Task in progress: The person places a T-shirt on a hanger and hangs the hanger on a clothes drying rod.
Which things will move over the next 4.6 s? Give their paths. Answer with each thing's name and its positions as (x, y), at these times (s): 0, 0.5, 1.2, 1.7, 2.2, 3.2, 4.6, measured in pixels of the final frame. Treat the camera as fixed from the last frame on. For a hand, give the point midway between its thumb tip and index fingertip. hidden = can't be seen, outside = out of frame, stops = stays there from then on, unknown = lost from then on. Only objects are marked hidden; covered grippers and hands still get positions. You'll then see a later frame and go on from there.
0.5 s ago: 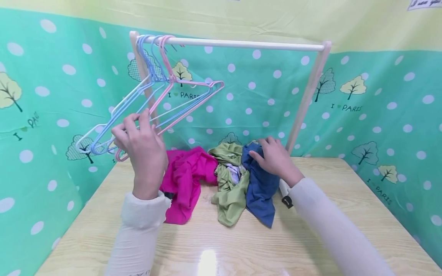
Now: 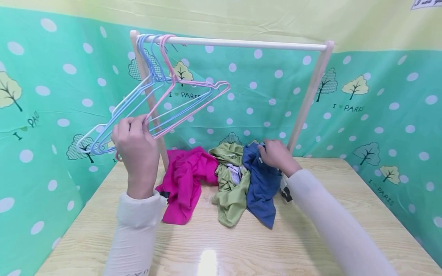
pink wire hanger: (174, 107) (174, 106) (196, 105) (216, 122) (217, 133) (218, 130) (216, 130)
left hand: (141, 117) (138, 115) (152, 115) (169, 127) (176, 135) (179, 135) (183, 141)
right hand: (260, 147) (263, 151) (260, 146) (260, 151) (261, 152) (268, 137) (252, 127)

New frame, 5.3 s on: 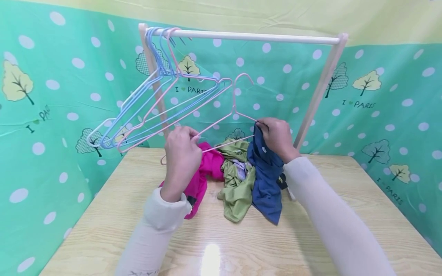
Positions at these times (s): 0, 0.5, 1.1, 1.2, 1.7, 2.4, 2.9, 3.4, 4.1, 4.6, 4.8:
dark blue T-shirt: (267, 173) (266, 172) (265, 171) (265, 171) (262, 167) (260, 168) (257, 167) (257, 167) (261, 171) stops
pink wire hanger: (228, 125) (230, 124) (230, 124) (231, 124) (234, 121) (236, 121) (236, 120) (236, 121) (235, 122) (238, 121) (241, 120)
left hand: (194, 138) (197, 137) (198, 138) (198, 138) (200, 136) (203, 137) (205, 134) (238, 147) (255, 166) (249, 172) (248, 184)
right hand: (254, 121) (253, 113) (253, 120) (252, 119) (245, 109) (241, 109) (240, 105) (241, 108) (240, 110) (244, 108) (246, 107)

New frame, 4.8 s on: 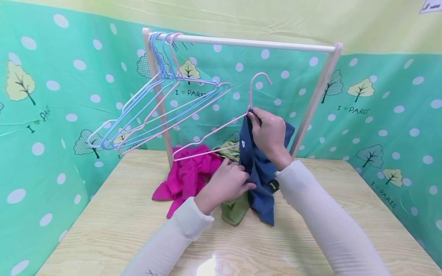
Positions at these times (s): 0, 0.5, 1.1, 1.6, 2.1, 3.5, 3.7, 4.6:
dark blue T-shirt: (260, 170) (263, 169) (256, 169) (252, 163) (242, 160) (235, 164) (233, 161) (227, 148)
pink wire hanger: (240, 123) (240, 123) (246, 120) (254, 115) (259, 112) (256, 119) (261, 112) (268, 102)
left hand: (246, 186) (254, 176) (237, 165) (226, 151) (204, 141) (201, 141) (195, 127) (176, 136)
right hand: (246, 111) (246, 113) (252, 111) (260, 109) (264, 111) (259, 121) (261, 113) (271, 102)

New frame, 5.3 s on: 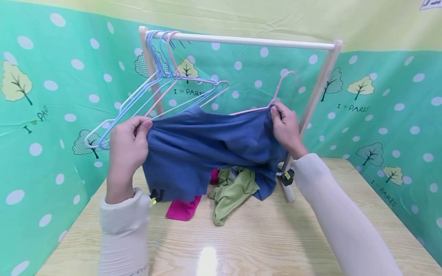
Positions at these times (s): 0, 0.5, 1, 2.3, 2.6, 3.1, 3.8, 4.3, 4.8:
dark blue T-shirt: (214, 150) (215, 152) (218, 155) (219, 149) (218, 145) (217, 147) (218, 139) (216, 136) (220, 143)
pink wire hanger: (266, 108) (254, 109) (243, 112) (225, 105) (223, 103) (225, 103) (238, 87) (245, 81) (241, 90)
left hand: (149, 122) (168, 136) (182, 134) (165, 127) (161, 126) (165, 126) (157, 117) (142, 119) (160, 120)
right hand: (270, 109) (256, 110) (244, 112) (271, 120) (279, 114) (268, 120) (283, 107) (291, 102) (284, 112)

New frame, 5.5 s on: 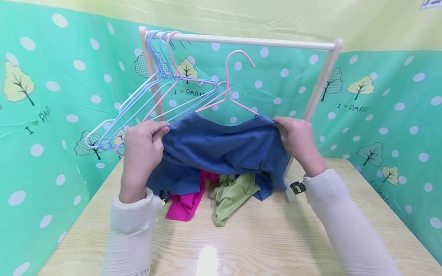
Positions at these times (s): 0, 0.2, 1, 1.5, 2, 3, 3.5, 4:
dark blue T-shirt: (222, 150) (221, 149) (220, 147) (221, 148) (224, 150) (223, 154) (229, 148) (240, 163)
pink wire hanger: (229, 103) (228, 101) (230, 102) (233, 100) (247, 99) (236, 98) (239, 86) (262, 68)
left hand: (165, 126) (163, 124) (164, 124) (168, 124) (182, 125) (182, 141) (169, 139) (138, 127)
right hand: (274, 121) (268, 118) (263, 116) (265, 110) (241, 108) (220, 101) (225, 91) (253, 77)

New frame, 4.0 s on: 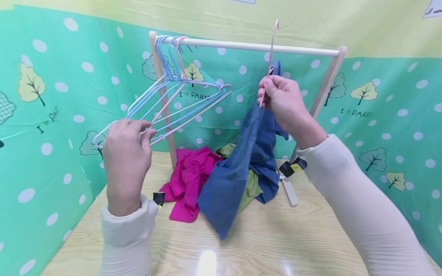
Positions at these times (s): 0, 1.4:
dark blue T-shirt: (245, 165) (314, 146)
pink wire hanger: (268, 73) (329, 65)
right hand: (259, 82) (328, 75)

